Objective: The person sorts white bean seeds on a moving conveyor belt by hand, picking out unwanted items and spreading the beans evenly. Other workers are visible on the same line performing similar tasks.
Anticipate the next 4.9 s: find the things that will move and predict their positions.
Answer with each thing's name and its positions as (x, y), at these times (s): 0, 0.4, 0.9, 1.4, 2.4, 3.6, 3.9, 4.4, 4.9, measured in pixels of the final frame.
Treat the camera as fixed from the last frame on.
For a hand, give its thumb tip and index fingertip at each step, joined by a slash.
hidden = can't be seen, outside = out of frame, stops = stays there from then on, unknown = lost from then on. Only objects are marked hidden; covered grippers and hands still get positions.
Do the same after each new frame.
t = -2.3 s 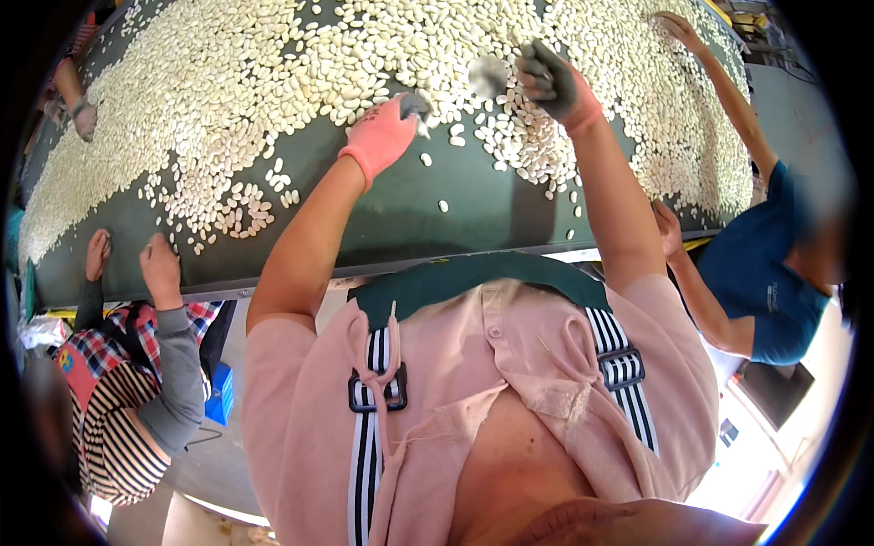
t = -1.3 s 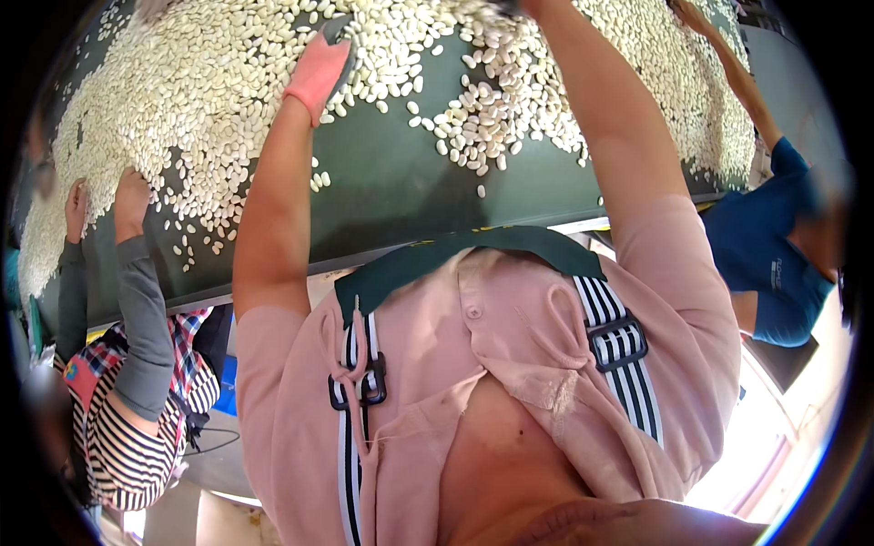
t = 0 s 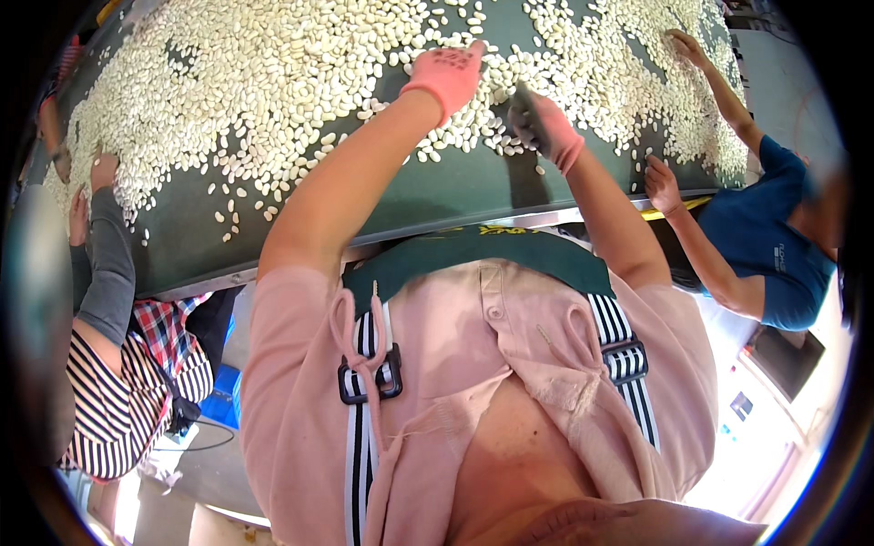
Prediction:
handful of white beans: (523, 123) hidden hidden hidden (398, 46) (241, 105) hidden hidden hidden
left hand: (473, 68)/(470, 54) (438, 59)/(427, 57) (315, 130)/(301, 119) (355, 105)/(353, 94) (311, 73)/(315, 63) (194, 110)/(199, 101) (155, 121)/(158, 112) (148, 114)/(157, 111) (165, 97)/(175, 95)
right hand: (523, 90)/(527, 109) (522, 80)/(528, 80) (491, 118)/(505, 119) (365, 52)/(376, 44) (405, 10)/(397, 25) (228, 78)/(225, 96) (247, 50)/(253, 46) outside (178, 82)/(177, 84)

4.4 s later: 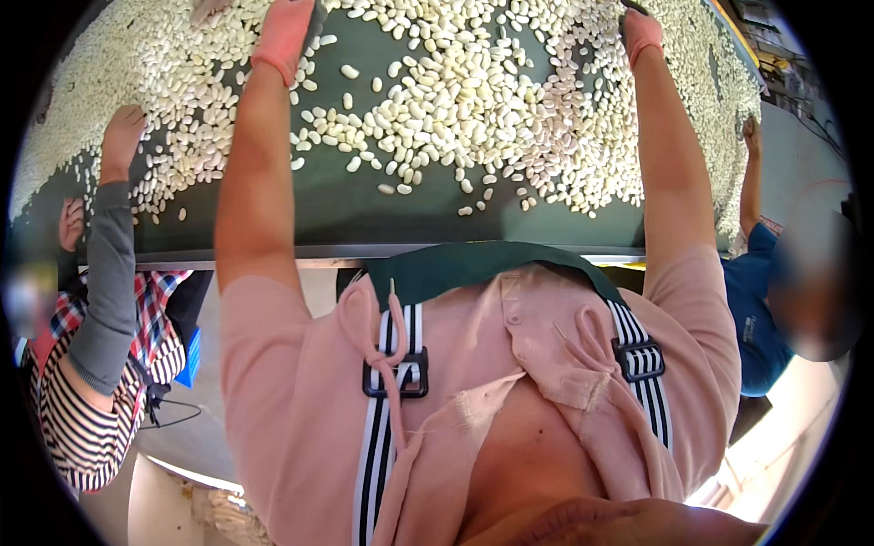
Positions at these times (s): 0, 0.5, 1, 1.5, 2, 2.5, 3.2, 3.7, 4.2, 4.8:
handful of white beans: hidden hidden hidden hidden (379, 135) (503, 317) hidden hidden hidden hidden
left hand: (306, 0)/(318, 4) outside (380, 38)/(378, 24) (383, 85)/(383, 71) (360, 55)/(369, 49) (374, 46)/outside (161, 159)/(161, 140) (152, 202)/(152, 190) (139, 200)/(127, 188) (172, 101)/(170, 89)
right hand: (620, 10)/outside outside (467, 80)/(456, 85) (502, 82)/(489, 91) (395, 99)/(370, 107) (526, 295)/(512, 300) (505, 324)/(512, 319) (352, 124)/(357, 117) (194, 201)/(198, 186) (313, 92)/(323, 78)

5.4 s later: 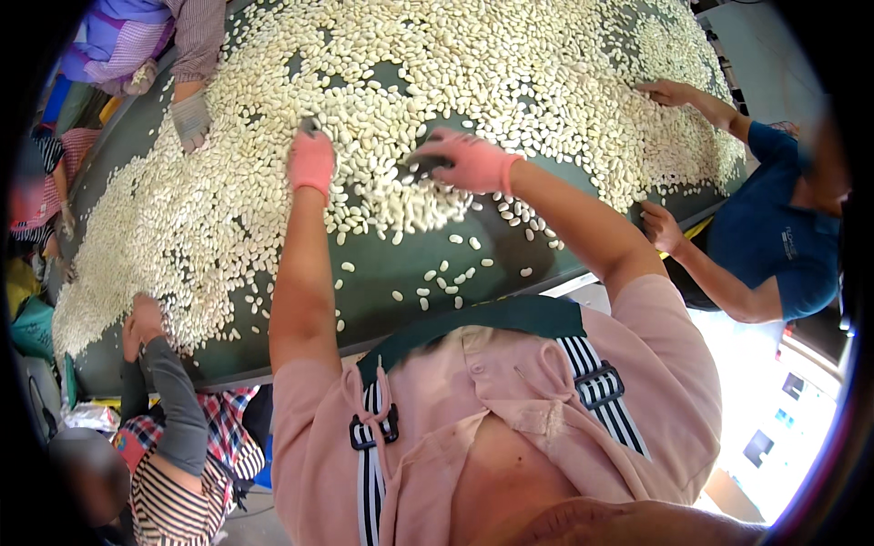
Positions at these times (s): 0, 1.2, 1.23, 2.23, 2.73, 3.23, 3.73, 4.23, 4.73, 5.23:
left hand: (318, 134)/(315, 126) (309, 204)/(297, 175) (333, 213)/(323, 181) (311, 213)/(296, 187) (306, 154)/(297, 122) (304, 281)/(295, 250) (273, 160)/(277, 149) (236, 174)/(245, 176) (174, 219)/(183, 206) (224, 261)/(221, 240)
right hand: (440, 171)/(414, 162) (459, 165)/(459, 148) (442, 178)/(437, 168) (460, 103)/(463, 110) (442, 121)/(446, 127) (358, 198)/(368, 191) (332, 149)/(343, 158) (378, 78)/(376, 86) (273, 63)/(286, 79) (216, 214)/(212, 177)

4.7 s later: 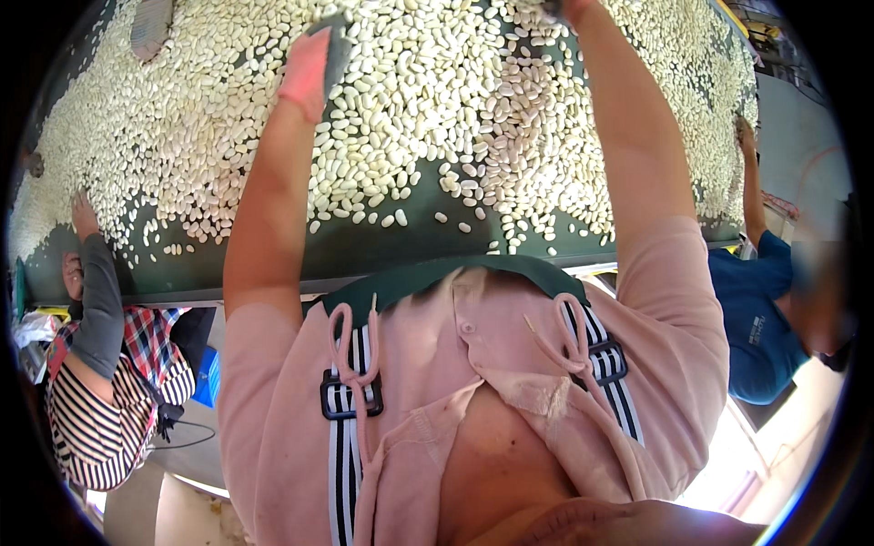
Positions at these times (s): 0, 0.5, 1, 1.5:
left hand: (337, 29)/(351, 23) (401, 115)/(397, 89) (312, 181)/(292, 157) (275, 131)/(274, 119)
right hand: outside (434, 52)/(434, 10) (522, 133)/(521, 131) (431, 70)/(437, 68)

